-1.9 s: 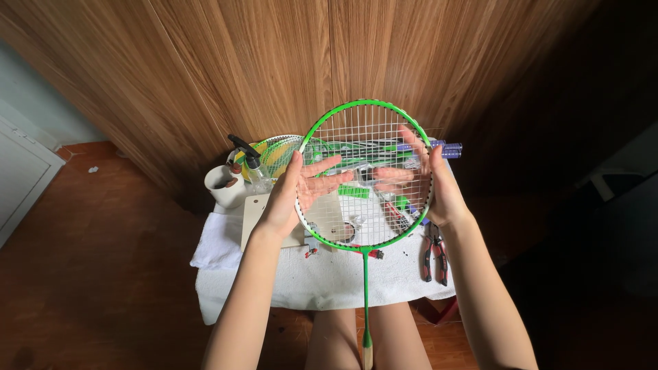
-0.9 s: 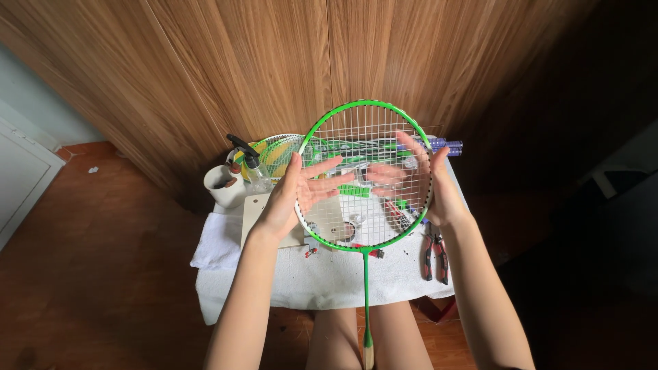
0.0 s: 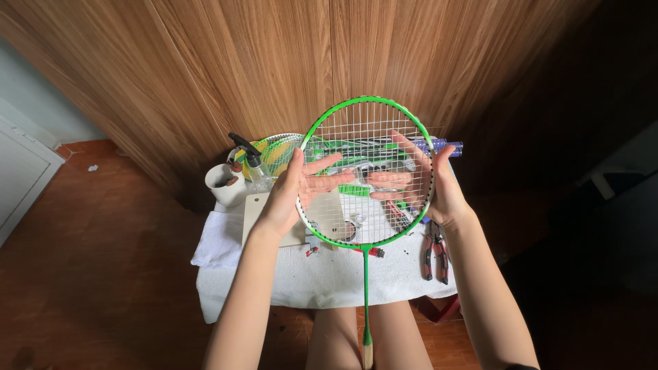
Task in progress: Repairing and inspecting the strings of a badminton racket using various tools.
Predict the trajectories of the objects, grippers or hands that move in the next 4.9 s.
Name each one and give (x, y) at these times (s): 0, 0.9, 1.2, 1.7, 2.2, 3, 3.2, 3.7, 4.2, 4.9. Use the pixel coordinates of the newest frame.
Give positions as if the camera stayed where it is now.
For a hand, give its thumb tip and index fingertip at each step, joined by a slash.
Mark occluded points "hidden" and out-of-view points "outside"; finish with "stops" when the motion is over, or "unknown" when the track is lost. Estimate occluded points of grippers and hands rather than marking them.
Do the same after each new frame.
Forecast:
right hand: (454, 147)/(392, 135) (448, 148)/(397, 132) (440, 151)/(406, 135) (449, 148)/(408, 129) (452, 148)/(403, 129) (454, 148)/(401, 139) (453, 149)/(399, 139) (453, 149)/(400, 141) (451, 150)/(397, 141) (455, 154)/(389, 142)

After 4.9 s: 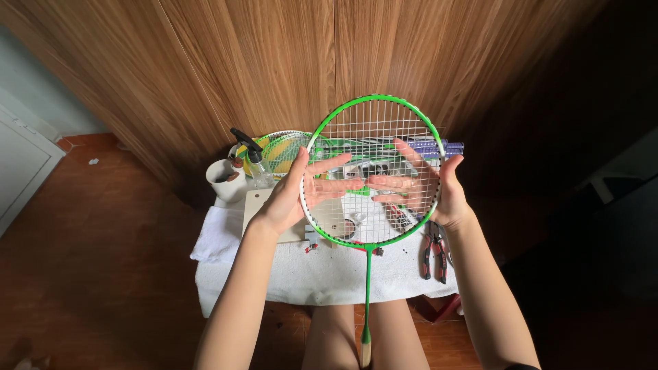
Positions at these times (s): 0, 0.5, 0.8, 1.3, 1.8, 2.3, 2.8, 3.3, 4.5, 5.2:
right hand: (462, 155)/(394, 142) (466, 159)/(389, 147) (464, 162)/(399, 150) (456, 155)/(411, 139) (446, 158)/(417, 136) (448, 163)/(423, 144) (451, 160)/(426, 143) (453, 167)/(430, 141) (456, 158)/(405, 151) (460, 157)/(407, 145)

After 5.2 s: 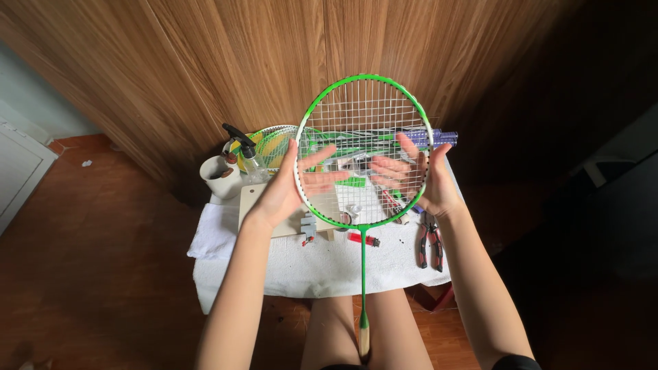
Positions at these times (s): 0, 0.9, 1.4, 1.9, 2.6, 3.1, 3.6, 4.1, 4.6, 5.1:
left hand: (291, 140)/(337, 150) (294, 146)/(345, 158) (287, 146)/(346, 158) (283, 147)/(343, 161) (283, 147)/(344, 163) (289, 150)/(348, 163) (299, 151)/(336, 158) (290, 151)/(336, 160) (285, 151)/(341, 165) (284, 152)/(340, 165)
right hand: (448, 145)/(396, 135) (452, 142)/(382, 141) (448, 146)/(381, 145) (444, 147)/(388, 144) (443, 151)/(400, 137) (448, 160)/(381, 151) (449, 158)/(383, 153) (441, 156)/(376, 152) (439, 155)/(374, 149) (433, 158)/(386, 148)

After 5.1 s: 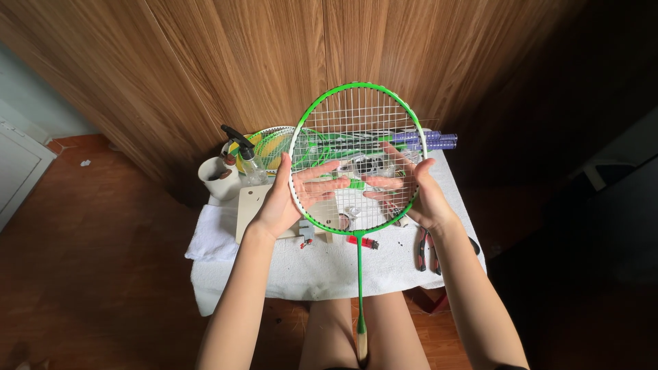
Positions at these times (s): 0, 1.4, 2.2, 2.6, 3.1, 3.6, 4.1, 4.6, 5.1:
right hand: (433, 159)/(386, 148) (450, 156)/(394, 146) (453, 157)/(400, 140) (453, 157)/(406, 138) (439, 170)/(387, 152) (437, 163)/(379, 160) (438, 162)/(384, 153) (434, 164)/(378, 156) (430, 170)/(385, 152)

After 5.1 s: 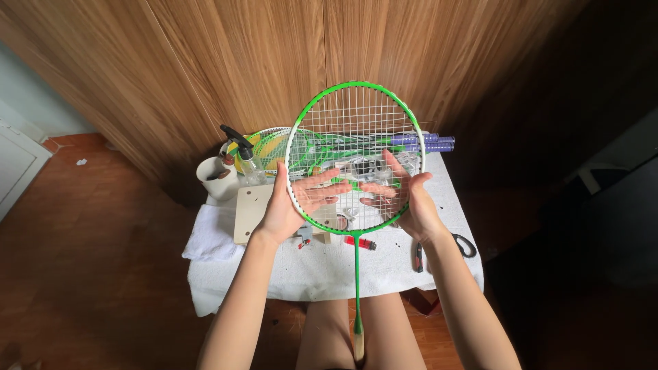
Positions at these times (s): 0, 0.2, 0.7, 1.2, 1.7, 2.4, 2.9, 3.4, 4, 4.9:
green and white badminton racket with bare wooden handle: (356, 157) (354, 158) (354, 160) (352, 157) (356, 137) (360, 141) (359, 143) (377, 141) (390, 146) (370, 149)
left hand: (278, 160)/(341, 173) (277, 160)/(339, 173) (278, 163)/(340, 177) (280, 164)/(334, 171) (360, 243)/(368, 240) (362, 271)/(369, 266) (363, 271)/(370, 267) (339, 211)/(351, 204) (374, 225)/(378, 204) (368, 231)/(375, 216)
right hand: (430, 171)/(385, 153) (427, 173)/(380, 155) (422, 173)/(392, 155) (414, 171)/(397, 154) (416, 176)/(399, 185) (419, 207)/(422, 186) (407, 196)/(413, 174) (413, 194)/(415, 173) (371, 209)/(364, 196) (367, 212)/(358, 200)

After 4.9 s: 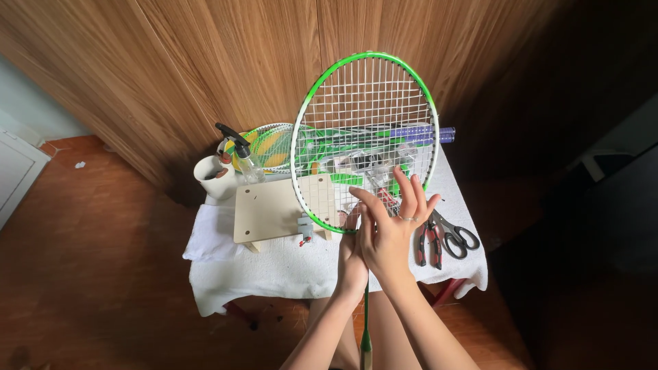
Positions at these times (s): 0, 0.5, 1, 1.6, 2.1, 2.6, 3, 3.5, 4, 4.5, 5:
green and white badminton racket with bare wooden handle: (365, 143) (360, 143) (354, 143) (339, 144) (334, 144) (344, 142) (359, 143) (356, 141) (356, 141) (356, 139) (349, 140)
left hand: (366, 227)/(373, 211) (361, 227)/(364, 204) (356, 223)/(356, 199) (347, 217)/(348, 195) (338, 215)/(345, 194) (346, 216)/(349, 196) (357, 220)/(364, 203) (357, 222)/(358, 198) (355, 218)/(357, 194) (356, 216)/(356, 196) (350, 216)/(352, 194)
right hand: (364, 208)/(354, 196) (367, 208)/(357, 193) (375, 198)/(365, 188) (397, 190)/(389, 179) (393, 187)/(384, 178) (373, 203)/(364, 193) (355, 206)/(345, 196) (365, 205)/(354, 195) (375, 200)/(366, 192) (386, 195)/(376, 187) (389, 194)/(381, 186)

